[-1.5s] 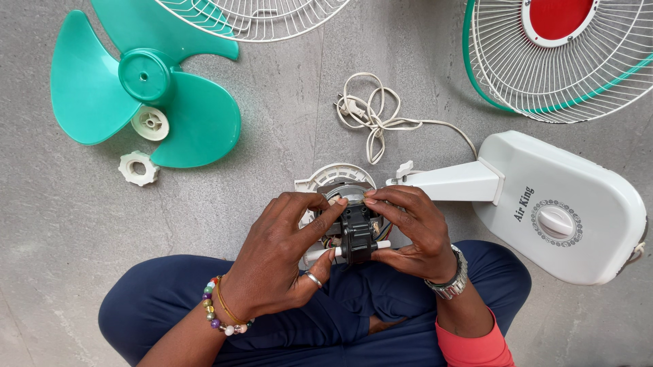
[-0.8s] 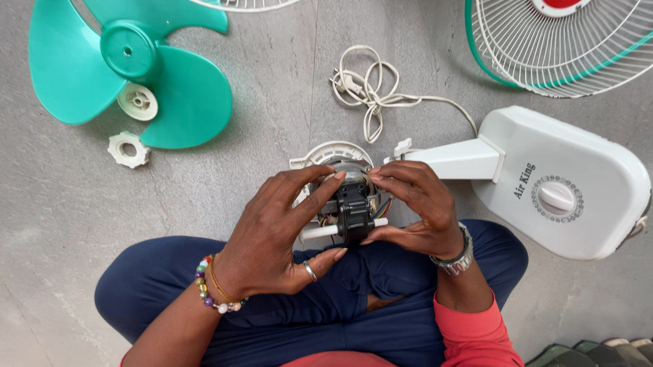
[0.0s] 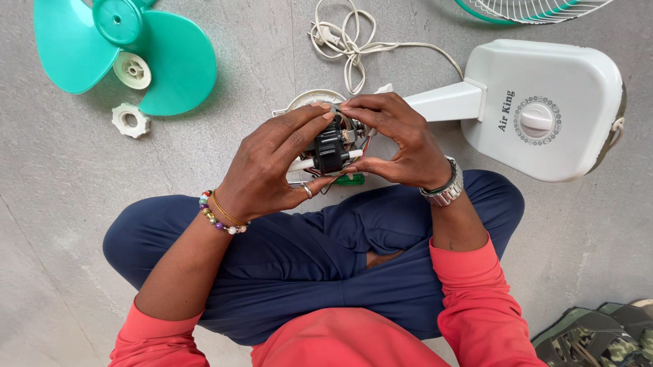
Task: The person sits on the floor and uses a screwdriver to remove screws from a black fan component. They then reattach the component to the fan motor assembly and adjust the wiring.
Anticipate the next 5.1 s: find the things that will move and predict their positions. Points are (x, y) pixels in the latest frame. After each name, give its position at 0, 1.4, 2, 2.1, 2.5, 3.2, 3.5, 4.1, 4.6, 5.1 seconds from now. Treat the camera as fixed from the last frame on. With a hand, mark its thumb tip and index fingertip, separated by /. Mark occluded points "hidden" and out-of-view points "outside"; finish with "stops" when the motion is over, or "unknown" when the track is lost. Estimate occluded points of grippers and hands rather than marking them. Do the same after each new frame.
black plastic fan gearbox: (329, 149) (329, 151) (329, 150) (330, 151) (330, 150) (330, 149) (330, 147) (344, 173) stops
left hand: (333, 182)/(331, 115) (327, 177)/(335, 122) (329, 175)/(336, 119) (331, 175)/(336, 119) (332, 176)/(335, 118) (331, 176)/(333, 119) (332, 180)/(334, 112) (255, 87)/(231, 56) (221, 86)/(201, 68) (211, 73)/(195, 55)
right hand: (349, 174)/(345, 111) (344, 172)/(343, 116) (344, 172)/(343, 116) (344, 171)/(342, 116) (344, 170)/(343, 114) (344, 170)/(342, 115) (350, 170)/(348, 109) (408, 184)/(405, 180) (371, 150)/(377, 142) (375, 133)/(375, 129)

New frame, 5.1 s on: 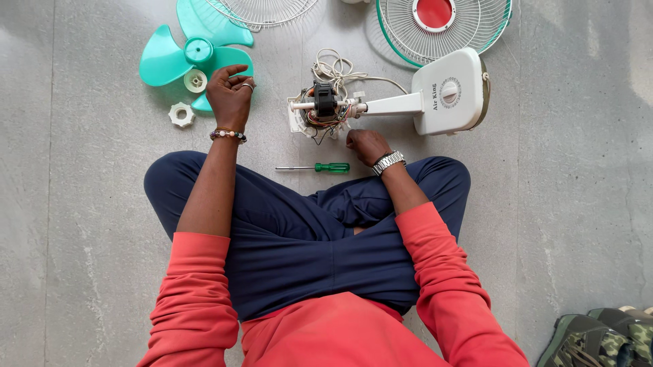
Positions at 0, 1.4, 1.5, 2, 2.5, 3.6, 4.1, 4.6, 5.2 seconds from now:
black plastic fan gearbox: (323, 100) (323, 100) (323, 100) (327, 112) stops
small metal screw: (348, 126) (339, 98) (338, 99) (334, 108) stops
left hand: (252, 79)/(247, 67) (333, 130)/(314, 72) (334, 128)/(315, 75) (336, 130)/(320, 94) (334, 131)/(321, 95) (335, 132)/(321, 96) (335, 132)/(321, 96) (335, 134)/(322, 98) (335, 130)/(321, 102)
right hand: (349, 145)/(349, 143) (348, 102)/(343, 90) (347, 105)/(342, 92) (344, 113)/(338, 101) (345, 115)/(336, 102) (338, 109)/(339, 99) (339, 112)/(341, 104) stops

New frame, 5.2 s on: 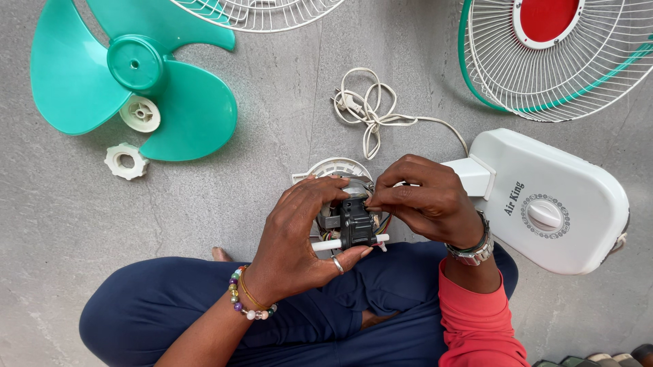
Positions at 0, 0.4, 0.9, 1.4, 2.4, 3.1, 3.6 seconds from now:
black plastic fan gearbox: (356, 222) (356, 222) (357, 222) (358, 223) (359, 221) (363, 218) (363, 209)
left hand: (367, 254)/(347, 197) (367, 255)/(348, 200) (367, 255)/(347, 201) (368, 255)/(348, 201) (367, 254)/(348, 201) (366, 247)/(352, 197) (364, 232)/(347, 194)
right hand: (375, 208)/(372, 199) (370, 211)/(370, 197) (375, 208)/(369, 198) (376, 209)/(371, 199) (406, 177)/(409, 166) (399, 212)/(384, 209) (413, 253)/(408, 247)

